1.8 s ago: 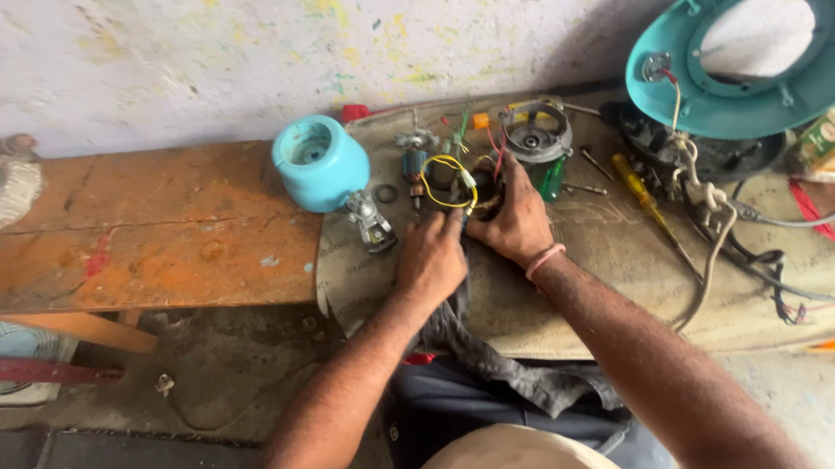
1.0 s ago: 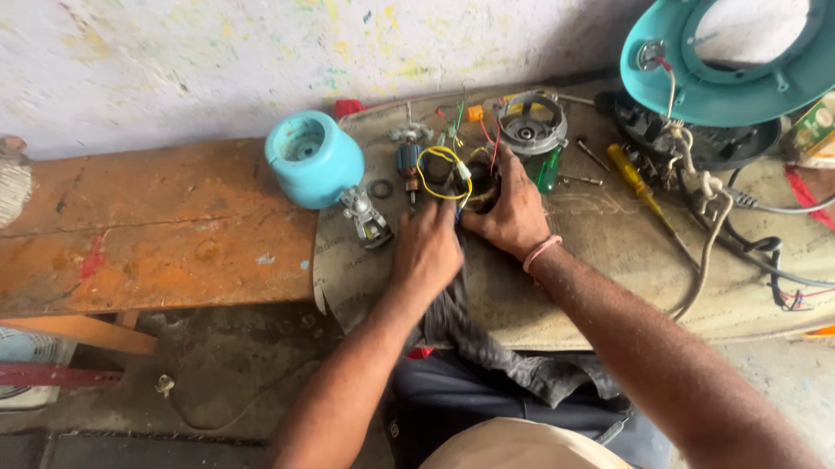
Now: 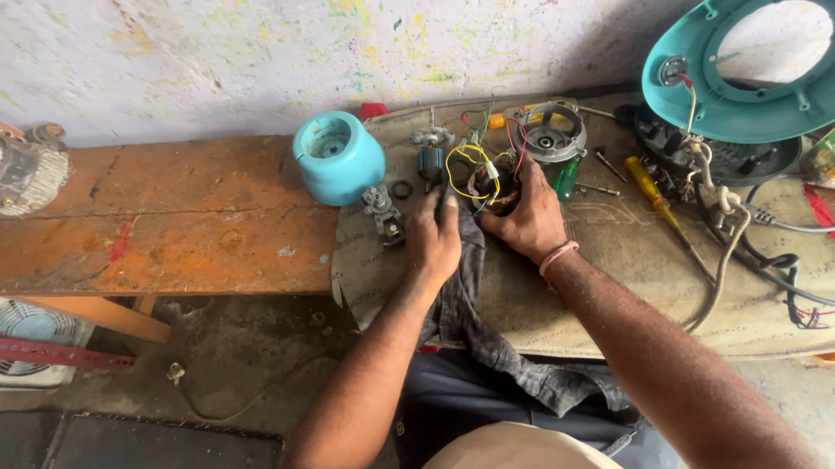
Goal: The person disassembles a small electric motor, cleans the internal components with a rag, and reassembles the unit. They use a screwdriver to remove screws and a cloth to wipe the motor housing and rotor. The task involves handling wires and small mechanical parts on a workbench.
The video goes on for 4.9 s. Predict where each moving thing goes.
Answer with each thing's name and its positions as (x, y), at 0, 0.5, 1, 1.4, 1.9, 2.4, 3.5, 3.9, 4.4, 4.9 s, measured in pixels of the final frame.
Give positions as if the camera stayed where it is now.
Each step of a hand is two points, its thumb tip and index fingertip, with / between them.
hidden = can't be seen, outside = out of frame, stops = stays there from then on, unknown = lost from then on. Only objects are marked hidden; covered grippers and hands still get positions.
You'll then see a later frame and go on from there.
dark grey rag: (480, 339) (478, 326) (479, 344) (482, 338) (476, 340) (470, 347) (608, 331) (688, 283) (616, 250) (614, 243)
silver metal motor bracket: (384, 215) (384, 215) (384, 215) (384, 215) (384, 215) (384, 215) (384, 215) (384, 215) (372, 208) (421, 199)
left hand: (451, 197)/(444, 187) (470, 181)/(459, 179) (469, 214)/(469, 204) (466, 199)/(466, 185) (453, 202)/(454, 187) (453, 218)/(460, 202) (597, 353)/(617, 341) (393, 229)/(338, 208) (399, 217)/(343, 188) (432, 231)/(383, 195)
right hand: (480, 212)/(511, 148) (477, 213)/(512, 149) (477, 215)/(516, 147) (477, 213)/(513, 148) (480, 217)/(512, 151) (474, 215)/(512, 148) (591, 320)/(620, 269) (721, 151)/(740, 103) (594, 248)/(616, 200) (600, 240)/(623, 195)

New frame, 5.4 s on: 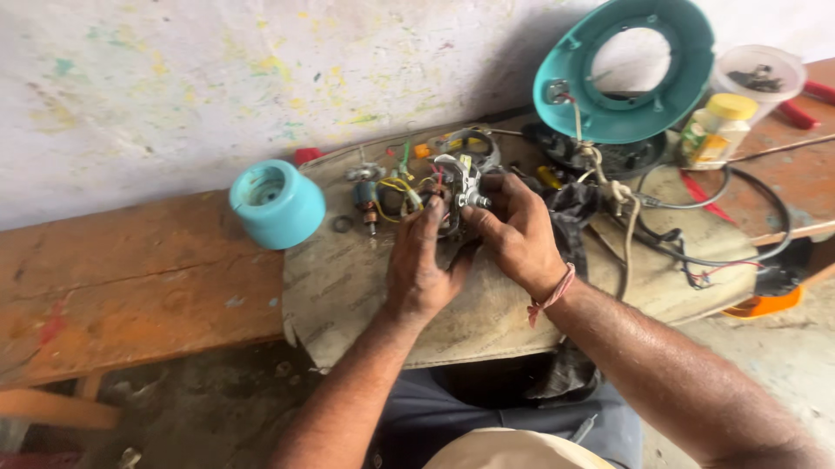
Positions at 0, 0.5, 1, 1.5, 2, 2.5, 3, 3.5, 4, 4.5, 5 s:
dark grey rag: (569, 234) (569, 234) (551, 244) (573, 250) (547, 261) (517, 270) (539, 259) (530, 275) (537, 297) (542, 298) (549, 291)
silver metal motor bracket: (465, 190) (465, 209) (445, 207) (463, 205) (514, 184) (513, 145) (501, 156) (508, 165) (517, 190) stops
left hand: (472, 245)/(437, 203) (457, 222)/(462, 212) (453, 207)/(450, 192) (491, 219)/(475, 193) (536, 220)/(521, 171) (531, 182)/(532, 137) (529, 185)/(523, 149) (534, 191)/(522, 157) (544, 216)/(537, 183) (524, 225)/(531, 187) (512, 205)/(525, 177)
right hand: (468, 212)/(472, 184) (498, 234)/(492, 208) (580, 264)/(593, 256) (630, 192)/(613, 186) (593, 235)/(572, 159) (569, 233)/(576, 204) (622, 179)/(590, 167) (604, 226)/(581, 214) (563, 245)/(559, 200) (545, 235)/(540, 206) (562, 236)/(572, 211)

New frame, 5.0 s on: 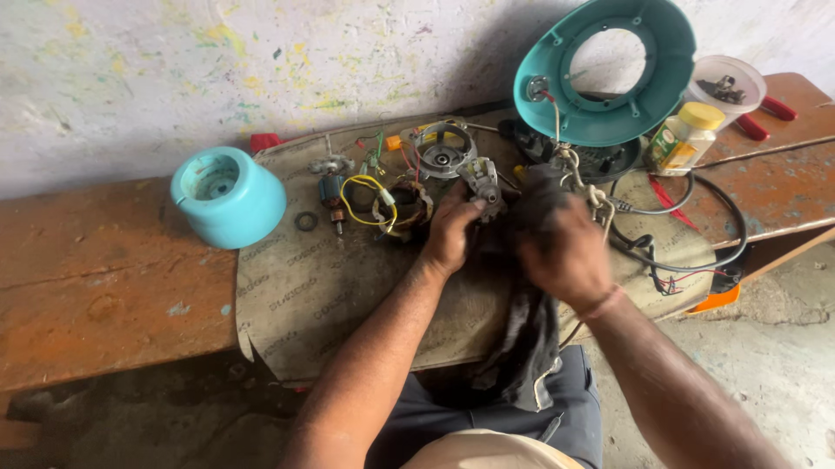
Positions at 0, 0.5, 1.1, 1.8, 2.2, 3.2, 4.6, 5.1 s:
dark grey rag: (528, 302) (518, 337) (512, 305) (511, 293) (516, 301) (511, 311) (517, 316) (616, 232)
silver metal motor bracket: (483, 186) (471, 190) (475, 174) (483, 175) (476, 181) (475, 180) (475, 180) (468, 173)
left hand: (479, 204)/(490, 174) (447, 189)/(477, 182) (481, 214)/(468, 176) (508, 240)/(486, 174) (496, 233)/(482, 172) (487, 229)/(479, 172) (476, 218)/(480, 171) (427, 198)/(476, 161)
right hand: (528, 237)/(539, 211) (489, 256)/(489, 235) (490, 215)/(496, 205) (498, 207)/(506, 201) (496, 210)/(499, 201) (492, 217)/(490, 203) (494, 230)/(491, 201) (683, 155)/(685, 142)

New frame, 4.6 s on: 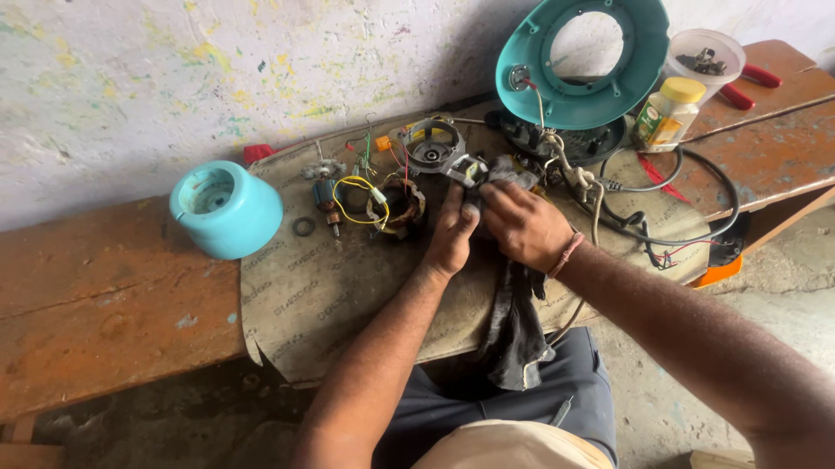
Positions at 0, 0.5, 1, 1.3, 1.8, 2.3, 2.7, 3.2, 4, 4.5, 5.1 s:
dark grey rag: (513, 302) (603, 214) (578, 251) (598, 196) stops
motor stator with wires: (397, 208) (397, 208) (397, 208) (397, 208) (397, 208) (397, 208) (379, 214) (376, 215) (375, 220) (381, 219) (388, 216)
silver metal motor bracket: (467, 175) (459, 168) (445, 184) (440, 185) (485, 181) (425, 158) (394, 164) (384, 175) (379, 187) (366, 199) (360, 197)
left hand: (469, 212)/(472, 166) (420, 195)/(466, 156) (386, 191)/(432, 183) (389, 203)/(444, 165) (338, 239)/(335, 227) (355, 219)/(347, 208) (361, 217)/(345, 206) (363, 234)/(362, 220) (349, 231)/(352, 218) (337, 227)/(335, 208) (361, 225)/(342, 198)
right hand: (489, 222)/(484, 194) (664, 134)/(666, 122) (545, 165)/(566, 149) (445, 240)/(466, 182) (488, 214)/(506, 186) (451, 176)/(437, 135) (408, 168)/(374, 140) (404, 164)/(366, 153) (397, 189)/(373, 161) (382, 193)/(365, 175) (375, 189)/(356, 172)

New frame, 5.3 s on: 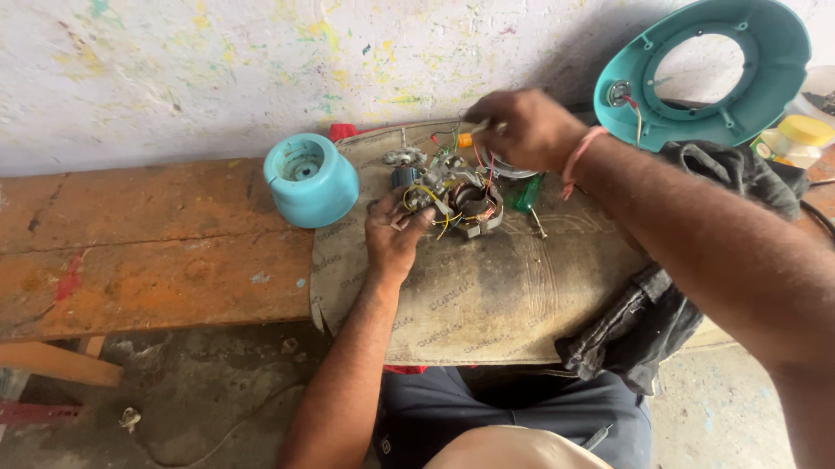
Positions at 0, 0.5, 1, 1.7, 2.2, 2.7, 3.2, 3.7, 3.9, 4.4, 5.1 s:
silver metal motor bracket: (441, 180) (446, 187) (457, 186) (472, 182) (472, 178) (475, 182) (475, 184) (464, 185) (469, 178) (489, 177) (482, 179)
left hand: (430, 213)/(417, 188) (434, 218)/(421, 188) (440, 217)/(436, 194) (456, 210)/(443, 180) (455, 205)/(447, 177) (459, 210)/(451, 184) (461, 210)/(449, 186) (455, 212)/(444, 183) (430, 208)/(421, 168) (485, 198)/(476, 166) (485, 201)/(475, 167)
right hand: (480, 138)/(467, 126) (499, 180)/(492, 177) (520, 208)/(519, 202) (519, 219)/(516, 198) (514, 218)/(508, 190) (516, 215)/(512, 189) (501, 221)/(505, 161) (480, 232)/(499, 170) (491, 255)/(518, 200) (466, 244)/(530, 169) (468, 239)/(513, 151)

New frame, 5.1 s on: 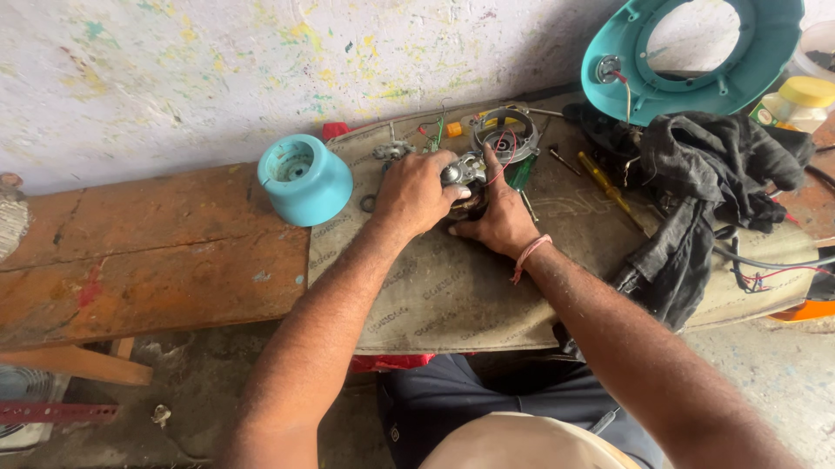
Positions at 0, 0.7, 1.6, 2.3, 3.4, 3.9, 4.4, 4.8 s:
motor stator with wires: (467, 199) (466, 162) (455, 172) stops
silver metal motor bracket: (463, 171) (430, 162) (455, 167) (461, 170) stops
left hand: (465, 193)/(454, 159) (421, 167)/(418, 143) (410, 152)/(447, 141) (421, 167)/(447, 137) (410, 154)/(439, 130) (409, 155)/(440, 132) (413, 153)/(449, 144) (414, 156)/(447, 141)
right hand: (454, 231)/(493, 140) (469, 207)/(477, 95) (429, 211)/(466, 132) (434, 209)/(473, 138) (433, 215)/(469, 144) stops

